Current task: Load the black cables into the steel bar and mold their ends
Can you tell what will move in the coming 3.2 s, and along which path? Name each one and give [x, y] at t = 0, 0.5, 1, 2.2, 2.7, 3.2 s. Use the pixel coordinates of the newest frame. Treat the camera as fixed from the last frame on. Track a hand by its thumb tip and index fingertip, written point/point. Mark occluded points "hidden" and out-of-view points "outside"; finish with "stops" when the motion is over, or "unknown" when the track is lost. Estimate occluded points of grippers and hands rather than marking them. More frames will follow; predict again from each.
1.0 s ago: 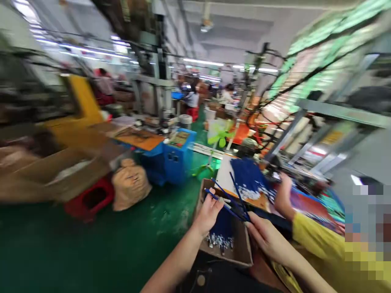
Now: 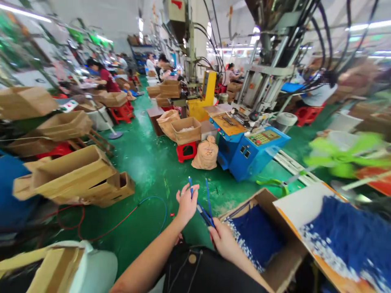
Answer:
small metal cutting pliers: [205, 216] [187, 200] [138, 193] [105, 177] [16, 211] hidden
bunch of blue flat cables: [202, 207] [185, 187] [126, 182] [100, 178] [21, 215] outside
left hand: [198, 191]/[200, 188] [181, 168]/[180, 164] [116, 171]/[121, 170] [94, 179]/[99, 175] [16, 209]/[23, 209] outside
right hand: [210, 228]/[208, 231] [185, 205]/[188, 208] [137, 191]/[142, 195] [104, 176]/[105, 180] [33, 202]/[38, 204] outside

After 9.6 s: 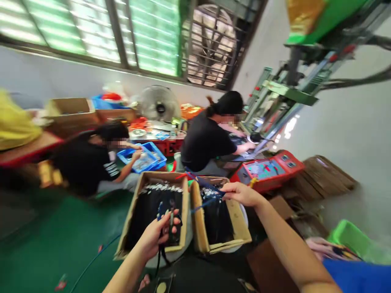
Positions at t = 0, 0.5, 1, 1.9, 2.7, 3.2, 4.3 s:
small metal cutting pliers: [172, 215] outside hidden hidden hidden hidden hidden

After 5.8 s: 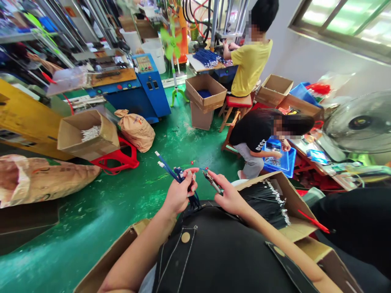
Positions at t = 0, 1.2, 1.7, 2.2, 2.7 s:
small metal cutting pliers: [211, 181] [207, 188] [206, 191] [203, 188] [203, 183]
bunch of blue flat cables: [180, 178] [182, 186] [176, 183] [176, 182] [183, 179]
left hand: [194, 171]/[197, 171] [191, 177]/[194, 173] [190, 177]/[190, 178] [190, 176]/[188, 177] [192, 170]/[194, 172]
right hand: [216, 195]/[206, 173] [213, 202]/[205, 178] [215, 200]/[202, 182] [212, 198]/[201, 179] [214, 193]/[204, 175]

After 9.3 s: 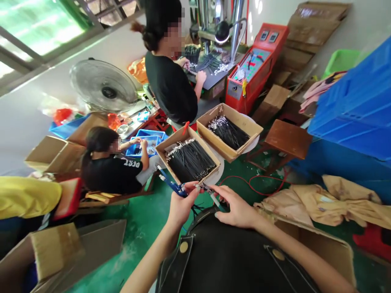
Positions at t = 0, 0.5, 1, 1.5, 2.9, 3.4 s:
small metal cutting pliers: [210, 193] [162, 237] [144, 260] [146, 259] [153, 257] [151, 258]
bunch of blue flat cables: [178, 189] [123, 245] [106, 269] [103, 272] [104, 269] [99, 276]
left hand: [199, 188]/[198, 184] [148, 236]/[147, 240] [132, 256]/[134, 255] [134, 256]/[135, 255] [132, 264]/[133, 263] [130, 265]/[131, 266]
right hand: [219, 214]/[209, 186] [172, 264]/[164, 224] outside/[147, 244] [154, 290]/[149, 243] [170, 282]/[155, 247] [169, 277]/[154, 246]

